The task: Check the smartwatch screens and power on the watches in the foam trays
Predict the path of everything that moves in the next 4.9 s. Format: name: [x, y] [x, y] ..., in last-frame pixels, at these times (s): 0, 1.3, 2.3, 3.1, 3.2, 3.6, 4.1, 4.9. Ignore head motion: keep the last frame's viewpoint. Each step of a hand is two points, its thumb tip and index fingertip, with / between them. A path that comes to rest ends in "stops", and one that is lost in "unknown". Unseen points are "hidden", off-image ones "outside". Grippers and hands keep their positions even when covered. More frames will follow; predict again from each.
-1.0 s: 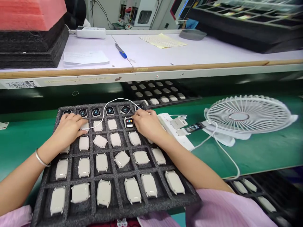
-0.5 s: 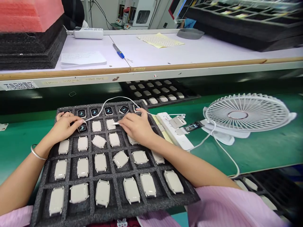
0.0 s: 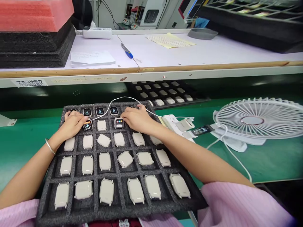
white charging cable: [123, 97] [129, 97] [128, 94] [133, 94] [132, 95] [119, 115] stops
long white charging cable: [237, 159] [242, 160] [245, 159] [256, 166] [254, 166] [239, 160] [251, 167] [233, 160]
white smartwatch body: [156, 139] [156, 139] [156, 139] [165, 141] [158, 137] [156, 138] [156, 137] hidden
left hand: [88, 118]/[84, 127] [104, 126]/[107, 122] [103, 117]/[102, 123] [104, 116]/[102, 118] [100, 111]/[98, 112] [74, 139]/[71, 139] [74, 145]/[73, 136] [71, 139]/[73, 140]
right hand: [125, 118]/[122, 122] [124, 120]/[122, 122] [136, 108]/[132, 111] [171, 136]/[166, 139] [169, 133]/[163, 136] [162, 134]/[158, 135] [163, 129]/[160, 133] [150, 135]/[146, 138]

